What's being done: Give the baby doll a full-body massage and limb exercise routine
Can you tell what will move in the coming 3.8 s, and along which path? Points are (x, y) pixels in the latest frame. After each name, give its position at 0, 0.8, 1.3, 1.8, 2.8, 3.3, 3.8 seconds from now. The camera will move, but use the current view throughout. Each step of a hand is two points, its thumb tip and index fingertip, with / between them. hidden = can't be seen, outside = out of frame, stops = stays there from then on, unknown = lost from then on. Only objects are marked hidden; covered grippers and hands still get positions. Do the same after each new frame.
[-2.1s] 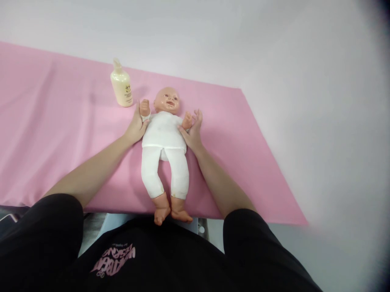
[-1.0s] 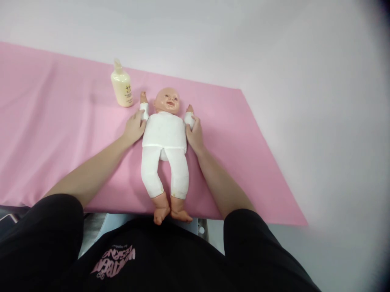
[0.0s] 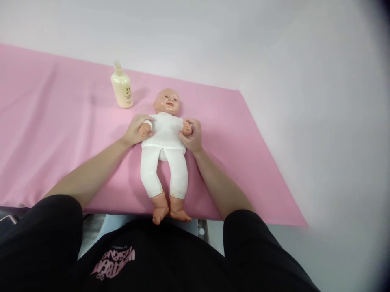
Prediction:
left hand: (157, 132)/(153, 121) (148, 119)/(140, 102) (147, 122)/(142, 112) (149, 122)/(140, 106) (150, 130)/(152, 117) (147, 119)/(143, 105) (147, 122)/(143, 114)
right hand: (178, 131)/(183, 119) (189, 122)/(192, 112) (186, 123)/(191, 116) (183, 124)/(195, 113) (176, 132)/(183, 123) (188, 123)/(193, 110) unknown

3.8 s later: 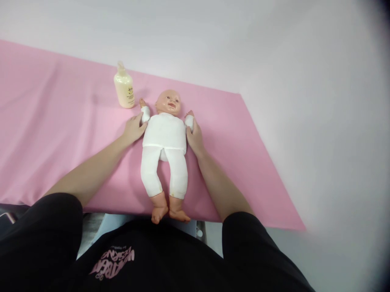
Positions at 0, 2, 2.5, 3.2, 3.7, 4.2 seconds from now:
left hand: (148, 122)/(144, 115) (148, 118)/(140, 101) (147, 121)/(143, 111) (151, 121)/(138, 101) (155, 131)/(153, 122) (154, 124)/(148, 108)

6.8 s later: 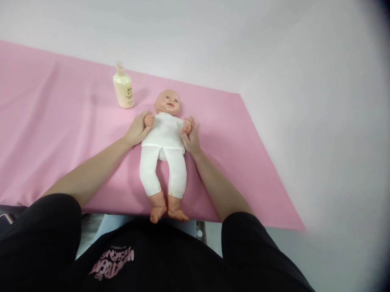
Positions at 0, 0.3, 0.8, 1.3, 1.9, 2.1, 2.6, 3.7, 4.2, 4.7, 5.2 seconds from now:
left hand: (154, 127)/(151, 112) (149, 121)/(143, 104) (147, 121)/(145, 115) (147, 123)/(143, 110) (151, 130)/(150, 119) (152, 131)/(150, 120) (152, 125)/(148, 114) (147, 122)/(144, 113) stops
right hand: (181, 131)/(188, 116) (187, 124)/(196, 109) (184, 125)/(189, 115) (184, 125)/(195, 112) (180, 132)/(188, 117) (180, 133)/(184, 120) (182, 128)/(193, 111) (185, 125)/(191, 116) (184, 126)/(191, 116) (184, 127)/(190, 119) (184, 127)/(193, 116)

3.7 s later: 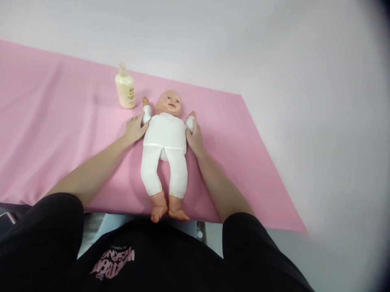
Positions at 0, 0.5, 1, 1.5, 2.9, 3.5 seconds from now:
right hand: (186, 125)/(192, 116) (185, 126)/(192, 117) (185, 127)/(191, 119) (185, 127)/(194, 117) (176, 139)/(178, 133) (175, 140)/(177, 134)

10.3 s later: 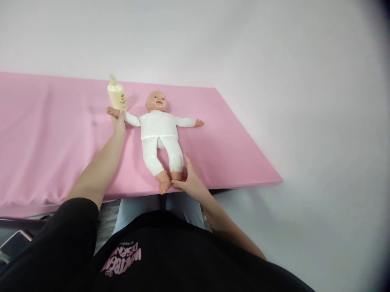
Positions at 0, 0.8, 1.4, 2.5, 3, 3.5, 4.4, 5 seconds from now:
right hand: (171, 181)/(184, 154) (187, 150)/(172, 150) (179, 137)/(168, 140) (182, 129)/(174, 136) unknown

